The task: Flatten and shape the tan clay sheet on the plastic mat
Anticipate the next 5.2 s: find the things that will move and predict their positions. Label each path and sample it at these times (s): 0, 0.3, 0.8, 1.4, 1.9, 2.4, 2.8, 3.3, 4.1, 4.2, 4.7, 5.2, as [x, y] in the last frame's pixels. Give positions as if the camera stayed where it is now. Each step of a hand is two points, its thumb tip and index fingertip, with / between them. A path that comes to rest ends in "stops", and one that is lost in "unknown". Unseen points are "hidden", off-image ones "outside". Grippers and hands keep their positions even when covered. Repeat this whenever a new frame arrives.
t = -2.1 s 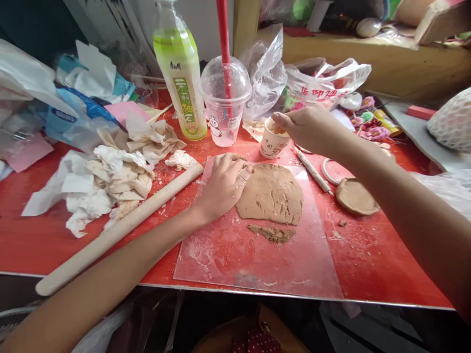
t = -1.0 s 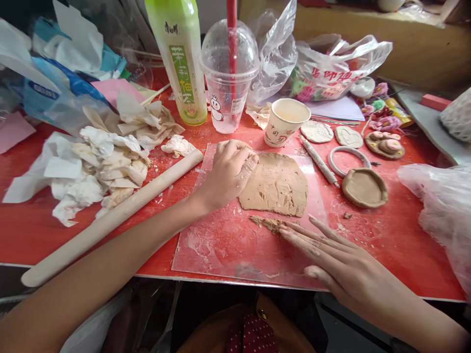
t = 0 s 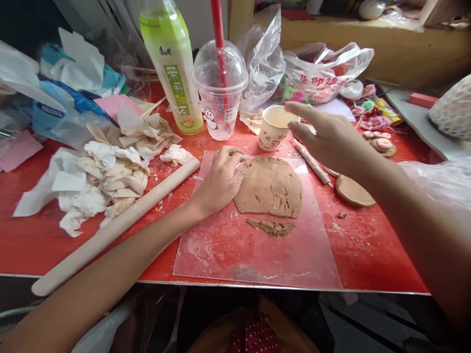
right hand: [294, 124]/[285, 106] [284, 115]/[277, 127] [301, 261]/[280, 235] [322, 234]/[307, 203] [265, 116]/[269, 126] [316, 130]/[291, 144] [297, 269]/[283, 234] [296, 267]/[287, 231] [298, 266]/[291, 232] [293, 262]/[286, 229] [290, 261]/[284, 226] [293, 263]/[289, 225]

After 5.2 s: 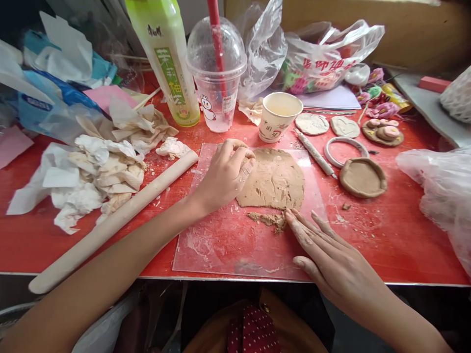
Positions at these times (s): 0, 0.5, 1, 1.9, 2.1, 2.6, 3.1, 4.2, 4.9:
small clump of tan clay scraps: [272, 221] [273, 221] [275, 221] [277, 222] [277, 222] [279, 221] [277, 221] [283, 225] [283, 225]
right hand: [295, 256]/[291, 218] [292, 246]/[276, 211] [259, 249]/[246, 222] [307, 271]/[298, 242] [303, 270]/[299, 233] [305, 262]/[312, 210] [304, 251]/[305, 214] [323, 257]/[314, 229] [305, 267]/[304, 233]

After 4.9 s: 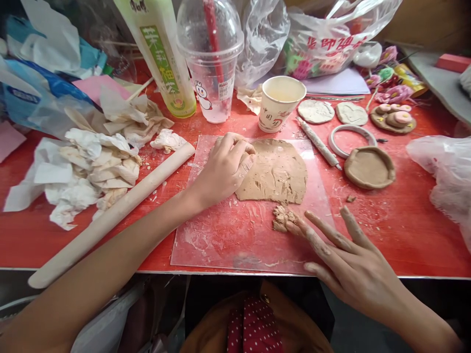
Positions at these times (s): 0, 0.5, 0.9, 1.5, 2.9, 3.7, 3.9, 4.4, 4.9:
right hand: [305, 260]/[305, 226] [293, 236]/[286, 199] [307, 228]/[294, 194] [301, 230]/[293, 194] [305, 241]/[297, 203] [301, 245]/[302, 203] [307, 243]/[310, 206] [311, 243]/[319, 204] [296, 255]/[294, 221]

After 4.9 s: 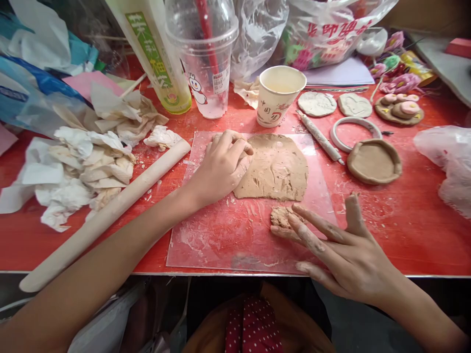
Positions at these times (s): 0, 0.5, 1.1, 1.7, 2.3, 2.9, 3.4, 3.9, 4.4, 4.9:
right hand: [296, 255]/[293, 220] [312, 242]/[320, 198] [309, 242]/[317, 208] [319, 232]/[326, 193] [343, 245]/[355, 204] [310, 253]/[306, 212] [305, 248]/[298, 209] [314, 252]/[321, 208] [316, 251]/[324, 209] [320, 247]/[327, 206]

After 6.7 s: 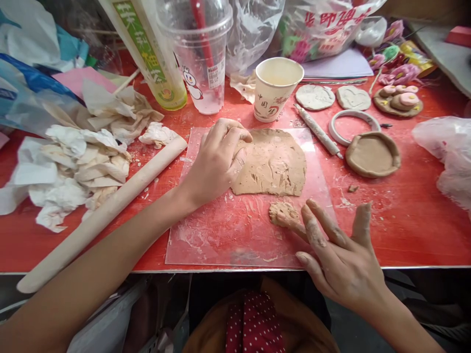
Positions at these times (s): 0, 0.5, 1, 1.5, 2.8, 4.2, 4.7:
left hand: [245, 149]/[251, 142] [245, 151]/[251, 144] [243, 152]/[251, 143] [260, 178]/[267, 156] [246, 215]/[274, 205] [284, 225]/[306, 184] [296, 228]/[280, 189]
right hand: [295, 250]/[306, 216] [302, 254]/[310, 219] [300, 250]/[307, 211] [332, 253]/[334, 206] [293, 235]/[346, 161] [374, 189]/[379, 115] [385, 189]/[394, 112]

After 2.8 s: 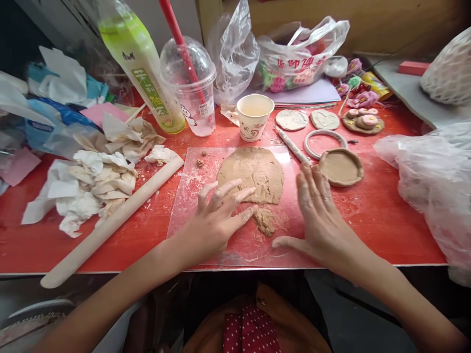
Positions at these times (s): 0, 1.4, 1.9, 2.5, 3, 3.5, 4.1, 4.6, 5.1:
left hand: [232, 222]/[255, 213] [266, 230]/[281, 194] [273, 232]/[260, 199] [267, 213]/[266, 203] [261, 210]/[262, 209] [259, 215]/[255, 212] [241, 173]/[250, 164] [233, 162]/[240, 161] [236, 161]/[243, 165]
right hand: [273, 239]/[301, 176] [316, 197]/[316, 144] [322, 197]/[325, 142] [312, 195]/[310, 149] [303, 194]/[302, 153] [293, 192]/[294, 153] [310, 175]/[286, 156] [268, 136]/[246, 148] [245, 164]/[232, 161]

